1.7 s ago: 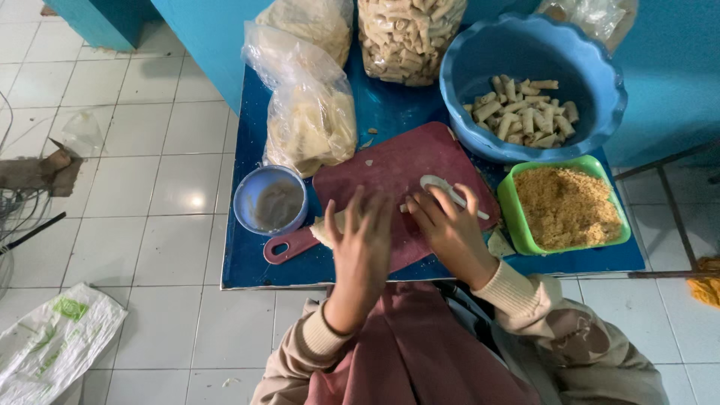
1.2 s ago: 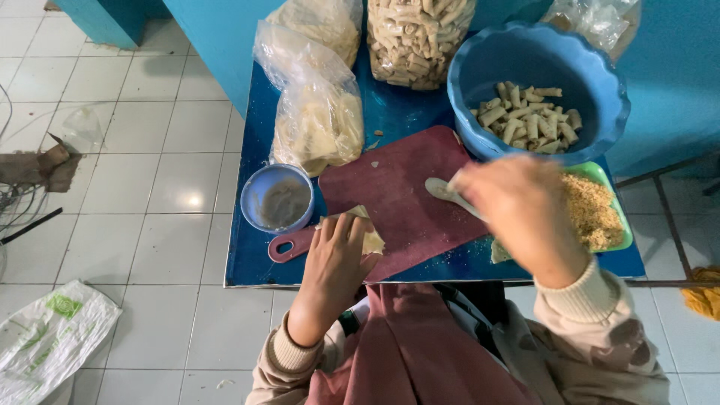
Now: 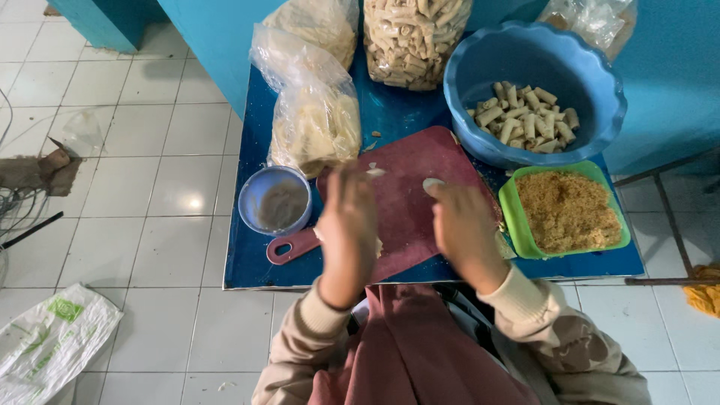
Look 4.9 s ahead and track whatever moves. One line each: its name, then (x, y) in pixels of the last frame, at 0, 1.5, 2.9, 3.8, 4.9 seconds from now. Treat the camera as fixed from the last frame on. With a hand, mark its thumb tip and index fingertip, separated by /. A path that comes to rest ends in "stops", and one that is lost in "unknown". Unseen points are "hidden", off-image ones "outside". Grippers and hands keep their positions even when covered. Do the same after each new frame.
white plastic spoon: (441, 191) (423, 211) (430, 206) (433, 196) (455, 196)
thin pastry wrapper: (369, 178) (413, 225) (408, 221) (417, 218) (415, 224)
left hand: (361, 186)/(360, 172) (418, 252)/(421, 226) (417, 252)/(422, 223) (416, 251)/(419, 226) (417, 252)/(418, 230)
right hand: (434, 207)/(429, 184) (434, 222)/(422, 210) (448, 226)/(429, 211) (449, 218)/(434, 198) (543, 222)/(546, 219)

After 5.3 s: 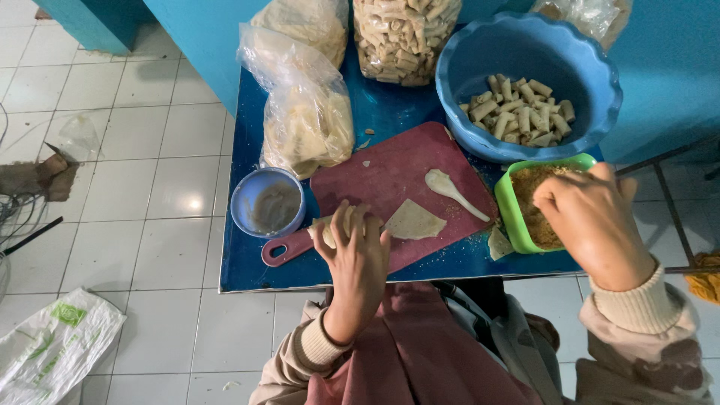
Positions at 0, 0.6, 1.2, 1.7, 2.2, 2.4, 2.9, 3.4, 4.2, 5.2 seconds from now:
thin pastry wrapper: (413, 222) (413, 222) (415, 223) (413, 222) (411, 221) (410, 222) (410, 218) (412, 215) (411, 211) (434, 150)
left hand: (388, 236)/(377, 220) (388, 234)/(376, 226) (404, 230)/(398, 223) (407, 237)/(409, 221) (410, 234)/(404, 222) (406, 243)/(405, 229) (413, 232)/(403, 223) (407, 219)/(405, 208) (398, 229)/(406, 206) (371, 250)/(362, 225)
right hand: (538, 203)/(543, 208) (415, 232)/(411, 220) (436, 225)/(440, 216) (425, 229)/(426, 213) (420, 240)/(416, 225) (420, 246)/(415, 230) (421, 229)/(416, 218) (427, 229)/(419, 217) (428, 221)/(423, 207) (447, 160)/(442, 153)

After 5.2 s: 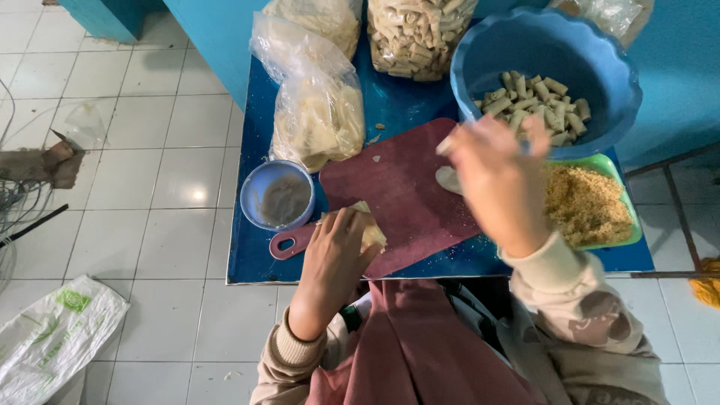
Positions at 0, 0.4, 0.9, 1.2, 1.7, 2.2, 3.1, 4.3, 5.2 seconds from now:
white plastic spoon: (456, 186) (456, 186) (456, 186) (456, 186) (460, 190) (449, 203) (454, 206) (445, 201) (455, 192)
thin pastry wrapper: hidden hidden (363, 220) (347, 207) (430, 211) (425, 217) (432, 218) (426, 216) (433, 219)
left hand: (378, 246)/(369, 221) (377, 248)/(369, 223) (356, 224)/(351, 222) (325, 197)/(322, 193) (430, 229)/(433, 219) (425, 251)/(440, 226) stops
right hand: (456, 157)/(452, 150) (404, 234)/(386, 220) (402, 247)/(383, 229) (394, 252)/(370, 236) (464, 196)/(462, 175) (458, 225)/(439, 203) (472, 226)/(460, 208) (456, 222)/(448, 207) (459, 202)/(458, 186)

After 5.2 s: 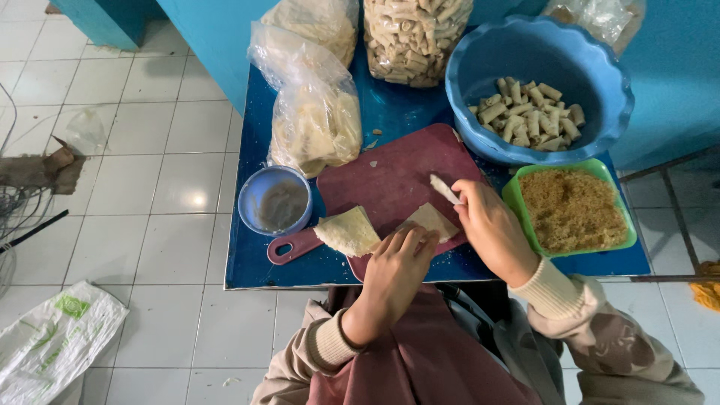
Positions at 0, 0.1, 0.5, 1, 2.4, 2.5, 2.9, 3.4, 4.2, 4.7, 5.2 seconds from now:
white plastic spoon: (452, 197) (444, 201) (440, 208) (465, 176) (462, 195) stops
left hand: (427, 253)/(435, 231) (427, 254)/(436, 232) (426, 255)/(432, 241) (428, 252)/(435, 232) (407, 251)/(418, 229) (400, 247)/(408, 226) (398, 234)/(384, 222) (402, 236)/(391, 229) (412, 232)/(402, 223) (415, 237)/(414, 222) (417, 235)/(409, 225)
right hand: (456, 207)/(455, 190) (461, 213)/(451, 198) (450, 230)/(433, 209) (472, 201)/(467, 187) (541, 216)/(541, 208) (547, 214)/(550, 210) (482, 211)/(483, 211) (424, 237)/(418, 224) (444, 230)/(445, 220) (440, 228)/(448, 221) (427, 241)/(427, 226)

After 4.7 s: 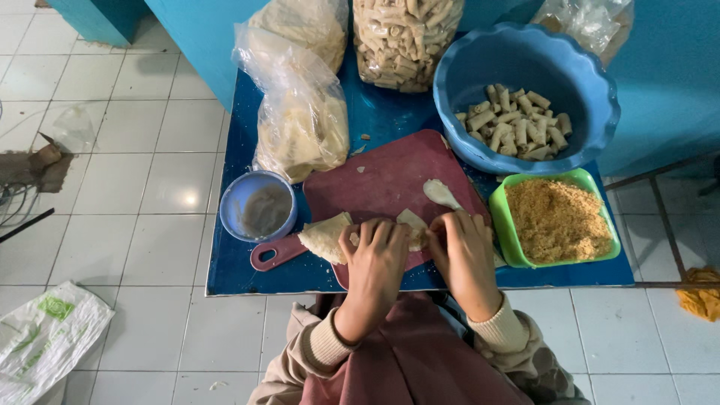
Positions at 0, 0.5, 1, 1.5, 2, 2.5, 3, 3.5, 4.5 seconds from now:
thin pastry wrapper: (413, 230) (407, 228) (406, 227) (406, 226) (407, 224) (407, 222) (409, 225) (403, 217) hidden
left hand: (404, 242)/(403, 227) (406, 241)/(398, 231) (399, 250)/(406, 236) (410, 243)/(400, 232) (402, 231)/(399, 227) (404, 239)/(403, 216) (394, 249)/(403, 225) (369, 236)/(379, 199) (348, 245)/(348, 239)
right hand: (429, 233)/(437, 227) (416, 247)/(416, 232) (419, 258)/(414, 238) (418, 244)/(412, 231) (420, 235)/(417, 221) (419, 243)/(413, 226) (422, 238)/(419, 225) (421, 234)/(408, 206) (379, 257)/(370, 245)

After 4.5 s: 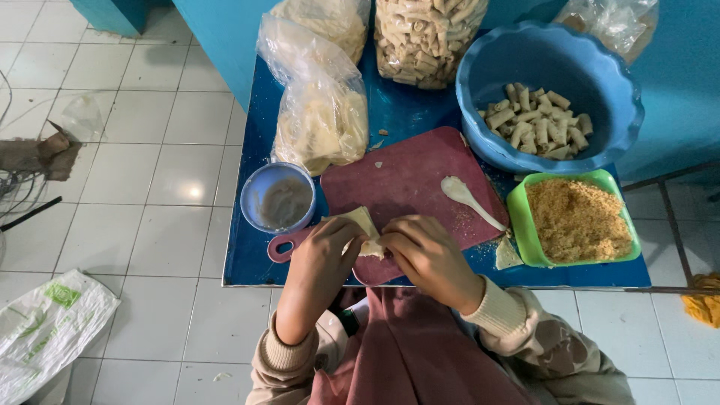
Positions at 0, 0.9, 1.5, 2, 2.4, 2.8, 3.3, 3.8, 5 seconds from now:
white plastic spoon: (468, 200) (468, 200) (468, 200) (468, 200) (468, 200) (468, 200) (468, 200) (468, 200) (442, 195)
thin pastry wrapper: hidden (352, 217) (410, 211) (412, 213) (410, 213) (416, 215) (417, 223) (446, 223) (430, 224)
thin pastry wrapper: hidden hidden hidden hidden hidden hidden (405, 218) (336, 209) (351, 227)
left hand: (361, 240)/(361, 234) (336, 211)/(336, 205) (414, 239)/(410, 227) (416, 239)/(403, 222) (408, 235)/(405, 221) (408, 232)/(409, 220) (406, 230)/(407, 220) (328, 208)/(329, 204) (420, 255)/(424, 235)
right hand: (391, 253)/(383, 241) (395, 240)/(389, 225) (423, 229)/(424, 222) (419, 236)/(417, 229) (420, 235)/(417, 231) (421, 232)/(421, 230) (429, 229)/(430, 219) (456, 219)/(465, 201) (443, 200)/(445, 194)

